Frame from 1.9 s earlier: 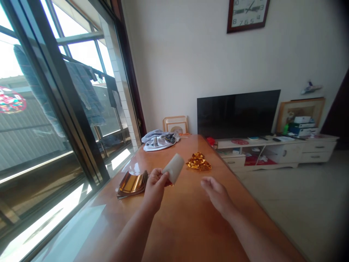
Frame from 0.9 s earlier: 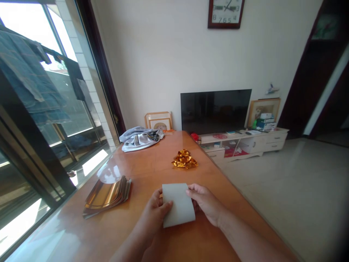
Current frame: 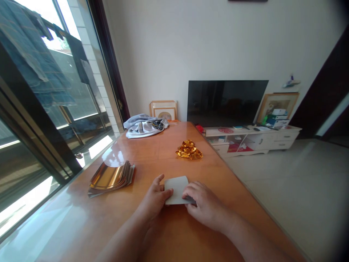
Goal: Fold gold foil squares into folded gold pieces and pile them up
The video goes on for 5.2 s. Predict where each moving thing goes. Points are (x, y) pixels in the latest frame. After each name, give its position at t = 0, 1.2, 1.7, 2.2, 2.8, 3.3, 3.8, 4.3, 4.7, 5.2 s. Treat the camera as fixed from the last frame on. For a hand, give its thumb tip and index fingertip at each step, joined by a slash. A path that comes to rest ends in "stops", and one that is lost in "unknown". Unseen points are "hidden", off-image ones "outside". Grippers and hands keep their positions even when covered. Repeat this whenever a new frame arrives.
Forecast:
left hand: (175, 189)/(164, 176) (176, 206)/(174, 213) (174, 201)/(174, 207) (169, 206)/(170, 210) (171, 208)/(169, 212) (170, 208)/(168, 212) (171, 203)/(169, 208) (172, 202)/(168, 210) (172, 201)/(170, 204) (185, 223)/(194, 215)
right hand: (192, 205)/(184, 202) (191, 203)/(192, 210) (192, 199)/(199, 206) (191, 202)/(198, 206) (191, 203)/(197, 206) (191, 203)/(196, 205) (191, 198)/(196, 201) stops

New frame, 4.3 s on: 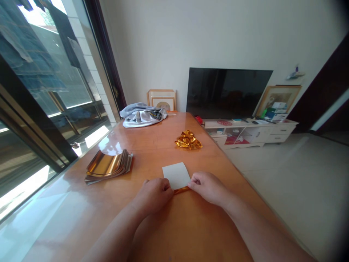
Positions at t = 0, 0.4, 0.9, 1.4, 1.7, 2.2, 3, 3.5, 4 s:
left hand: (170, 189)/(166, 197) (170, 188)/(168, 191) (183, 208)/(192, 201) (186, 209)/(189, 203) (189, 216)/(190, 199) (201, 228)/(190, 198) (200, 225)/(190, 195) (201, 226)/(191, 196) (195, 217)/(189, 193)

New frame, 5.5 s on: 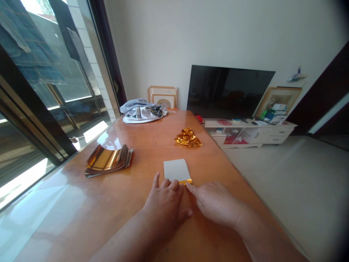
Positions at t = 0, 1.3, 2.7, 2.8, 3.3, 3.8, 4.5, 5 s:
gold foil square with white backing: (177, 172) (177, 174) (177, 172) (177, 173) (177, 173) (177, 173) (176, 172) (169, 165)
left hand: (193, 212)/(187, 190) (183, 213)/(175, 197) (178, 194)/(177, 199) (178, 195)/(177, 198) (176, 195)/(171, 199) (176, 193)/(170, 199) (170, 184)/(172, 186) (178, 176)/(175, 177)
right hand: (196, 201)/(188, 190) (196, 195)/(189, 192) (192, 194)/(186, 190) (190, 196)/(183, 193) (196, 193)/(194, 197) (196, 177)/(195, 182) (190, 181)/(190, 183) (180, 180)/(182, 180)

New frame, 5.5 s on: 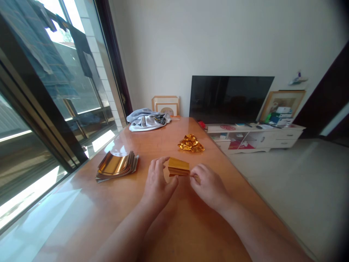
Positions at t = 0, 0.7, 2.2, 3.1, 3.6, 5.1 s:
gold foil square with white backing: (179, 167) (184, 177) (182, 180) (183, 179) (183, 179) (181, 181)
left hand: (174, 176)/(169, 160) (175, 191)/(179, 194) (172, 191)/(175, 192) (177, 189)/(187, 190) (188, 194)/(186, 197) (184, 198)/(185, 197)
right hand: (196, 178)/(193, 179) (198, 191)/(197, 192) (197, 188)/(200, 190) (196, 188)/(199, 191) (197, 189)/(199, 190) (193, 205)/(195, 186)

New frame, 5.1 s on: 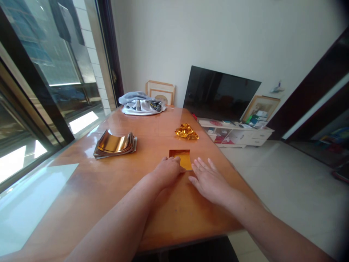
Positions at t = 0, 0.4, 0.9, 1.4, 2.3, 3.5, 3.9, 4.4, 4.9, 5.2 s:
gold foil square with white backing: (181, 160) (180, 160) (179, 161) (179, 161) (180, 160) (179, 160) (182, 159) (189, 153) (187, 155) (192, 162)
left hand: (184, 173)/(183, 174) (176, 173)/(180, 177) (167, 169)/(172, 173) (169, 168)/(172, 171) (176, 170)/(171, 169) (170, 170)/(171, 168) (172, 167)/(171, 162) (183, 158)/(181, 159) (176, 158)/(179, 157) (182, 171)/(185, 171)
right hand: (191, 178)/(192, 165) (191, 180)/(183, 169) (184, 181)/(174, 172) (184, 182)/(173, 172) (187, 178)/(182, 171) (184, 168)/(183, 169) (186, 168)/(184, 170) (183, 159)/(183, 160) (188, 158)/(183, 153) (197, 150)/(187, 152)

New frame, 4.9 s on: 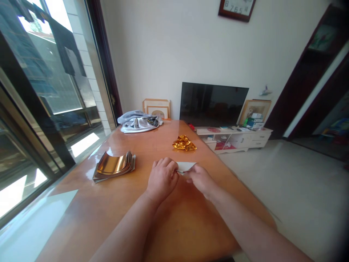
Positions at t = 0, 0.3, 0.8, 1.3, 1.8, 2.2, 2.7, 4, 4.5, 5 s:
gold foil square with white backing: (185, 168) (191, 175) (184, 179) stops
left hand: (174, 173)/(177, 171) (181, 186)/(184, 186) (184, 189)/(185, 192) (180, 190)/(183, 190) (173, 188)/(175, 190) (173, 186)/(174, 188) (174, 186)/(173, 188) (170, 187)/(171, 188) (170, 187)/(171, 189) (176, 186)/(182, 186)
right hand: (186, 171)/(181, 167) (195, 161)/(186, 165) (196, 173)/(191, 170) (195, 187)/(194, 190) (193, 183)/(194, 187) (191, 181)/(192, 185) (192, 182)/(194, 185) stops

